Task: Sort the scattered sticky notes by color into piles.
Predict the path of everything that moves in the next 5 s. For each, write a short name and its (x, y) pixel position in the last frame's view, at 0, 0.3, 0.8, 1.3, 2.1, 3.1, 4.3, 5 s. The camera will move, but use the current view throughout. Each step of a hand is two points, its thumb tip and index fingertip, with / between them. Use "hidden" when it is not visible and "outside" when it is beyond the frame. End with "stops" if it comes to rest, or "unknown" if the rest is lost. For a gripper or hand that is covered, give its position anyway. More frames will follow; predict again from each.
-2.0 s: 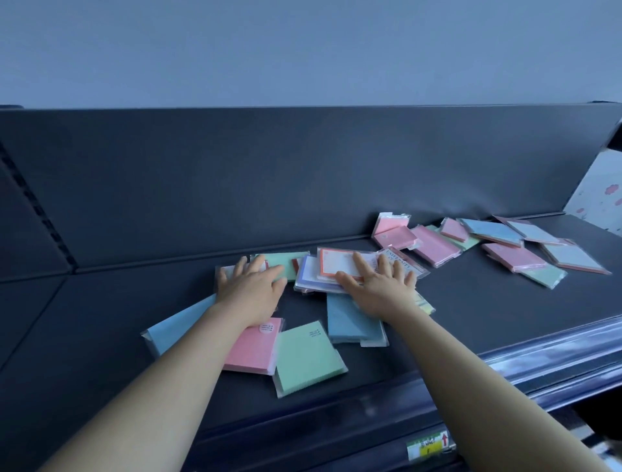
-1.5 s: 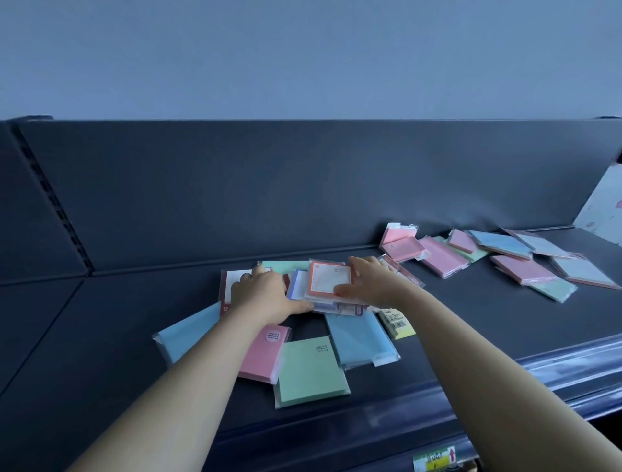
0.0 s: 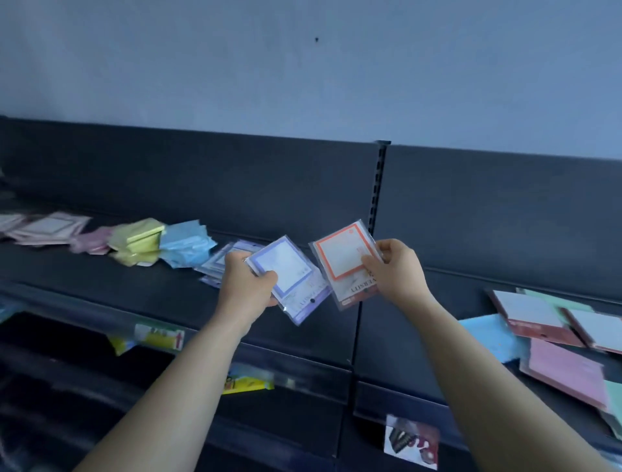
purple-bordered white sticky note pack: (289, 278) (233, 266) (236, 258) stops
orange-bordered white sticky note pack: (347, 263) (305, 253) (299, 236) (279, 231) (119, 226) (46, 227) hidden hidden
left hand: (269, 274)/(259, 260) (209, 252)/(202, 245) (224, 244)/(225, 235) (220, 238)/(227, 232) (95, 214)/(103, 218) (27, 217)/(30, 218) (232, 253)/(243, 245) (430, 298)/(428, 293)
right hand: (367, 252)/(369, 248) (325, 245)/(324, 241) (316, 229)/(317, 225) (294, 224)/(296, 222) (138, 222)/(150, 214) (79, 215)/(93, 203) (280, 274)/(296, 266) (510, 340)/(524, 326)

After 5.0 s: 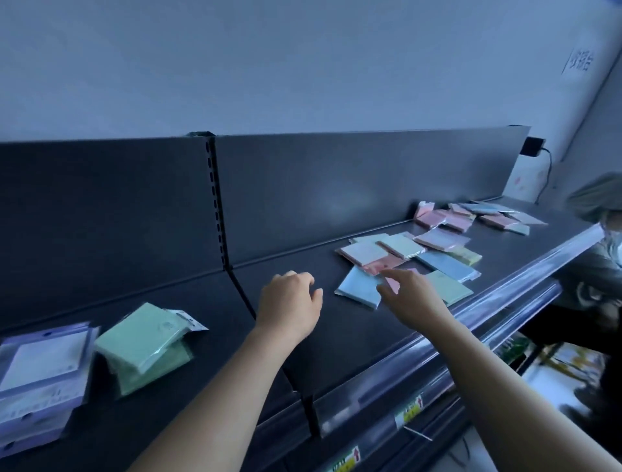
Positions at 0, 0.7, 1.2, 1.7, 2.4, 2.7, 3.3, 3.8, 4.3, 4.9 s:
red and white sticky note pack: (369, 256) (372, 258) (345, 243) (340, 247) (264, 267) (128, 319) outside hidden hidden hidden
red and white sticky note pack: (401, 245) (401, 245) (386, 244) (382, 249) (315, 238) (225, 253) outside outside outside outside
left hand: (319, 282)/(311, 279) (375, 257)/(341, 238) (332, 238)/(318, 236) (318, 248)/(310, 245) (236, 277)/(224, 269) (74, 337)/(60, 322) outside unknown
right hand: (381, 284)/(380, 269) (410, 249)/(409, 243) (385, 256)/(388, 242) (384, 257)/(393, 232) (321, 234)/(324, 228) (238, 238)/(241, 235) outside outside outside outside

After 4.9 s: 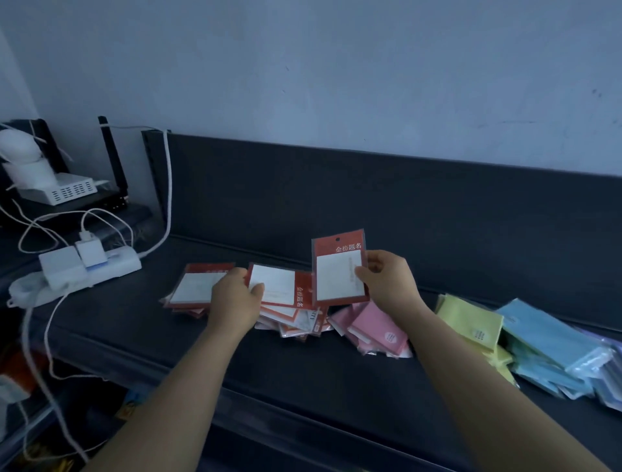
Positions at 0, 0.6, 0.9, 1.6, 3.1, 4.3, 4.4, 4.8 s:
red and white sticky note pack: (279, 286) (264, 279) (197, 267) hidden hidden hidden hidden hidden
red and white sticky note pack: (339, 269) (306, 276) (281, 264) (219, 285) hidden hidden hidden hidden
left hand: (257, 280)/(249, 277) (249, 277)/(245, 275) (178, 270)/(172, 272) (182, 282)/(185, 271) outside outside outside outside
right hand: (362, 267)/(355, 261) (328, 274)/(319, 273) (301, 260)/(293, 255) (236, 277)/(238, 285) outside outside outside outside

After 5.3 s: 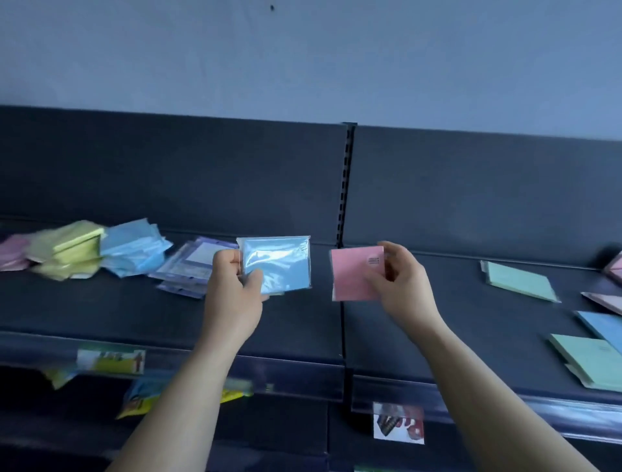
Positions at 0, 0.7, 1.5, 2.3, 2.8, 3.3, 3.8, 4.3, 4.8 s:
blue sticky note pack: (275, 264) (116, 222) (124, 235) stops
pink sticky note pack: (358, 272) (202, 225) (146, 216) outside (6, 241) (6, 241) hidden hidden hidden
square green sticky note pack: (591, 360) (591, 360) (591, 360) (591, 360) (591, 360) (591, 360) (591, 360) (591, 360) (544, 325)
left hand: (253, 269)/(247, 256) (99, 222)/(104, 218) (97, 222)/(100, 223) outside outside/(4, 222) (77, 230)/(86, 221) (274, 276)/(280, 265) (431, 294)/(430, 285) (476, 285)/(471, 281)
right hand: (370, 266)/(376, 244) (226, 218)/(239, 202) (171, 212)/(172, 194) (19, 219)/(25, 211) (50, 224)/(61, 212) (116, 236)/(134, 223) (335, 305)/(353, 288) (577, 362)/(589, 375) (541, 337)/(549, 319)

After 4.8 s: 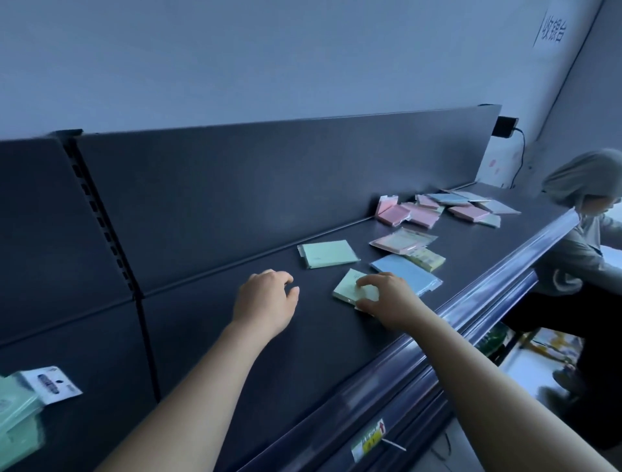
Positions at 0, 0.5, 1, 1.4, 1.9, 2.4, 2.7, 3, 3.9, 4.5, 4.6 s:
rectangular green sticky note pack: (328, 254) (332, 253) (304, 260) (197, 312) outside outside outside hidden hidden hidden hidden
square green sticky note pack: (354, 288) (367, 274) (361, 267) (274, 286) (91, 345) outside outside hidden hidden hidden hidden
blue sticky note pack: (406, 273) (406, 273) (406, 273) (406, 273) (406, 273) (406, 273) (406, 273) (406, 273) (406, 273) (392, 275) (382, 273)
orange-bordered white sticky note pack: (402, 240) (402, 240) (402, 240) (402, 240) (402, 240) (402, 240) (402, 240) (402, 240) (402, 240) (393, 245) (390, 243)
left hand: (295, 283)/(290, 278) (324, 251)/(314, 238) (299, 266)/(279, 257) (173, 318)/(161, 312) outside outside outside outside (381, 265)/(364, 268) (406, 279)/(360, 266) (393, 278)/(354, 266)
right hand: (355, 304)/(355, 283) (357, 292)/(369, 257) (358, 284)/(351, 245) (280, 294)/(281, 239) (119, 341)/(119, 305) outside outside/(9, 360) (123, 340)/(140, 316) (422, 257)/(415, 253) (398, 252)/(412, 247) (397, 252)/(406, 235)

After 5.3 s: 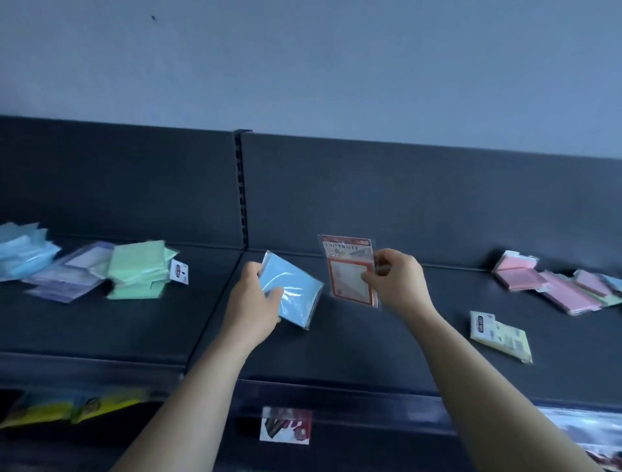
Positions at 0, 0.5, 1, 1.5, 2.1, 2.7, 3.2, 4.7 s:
blue sticky note pack: (291, 289) (48, 272) outside outside (9, 236) stops
orange-bordered white sticky note pack: (350, 272) (152, 240) (64, 228) (45, 210) (9, 192) outside outside outside
left hand: (276, 286)/(270, 274) (19, 266)/(22, 258) outside outside outside outside outside outside
right hand: (366, 274)/(363, 264) (172, 244)/(167, 236) (89, 234)/(87, 229) (74, 213)/(74, 204) (45, 194)/(48, 183) outside outside (1, 274)/(37, 263)

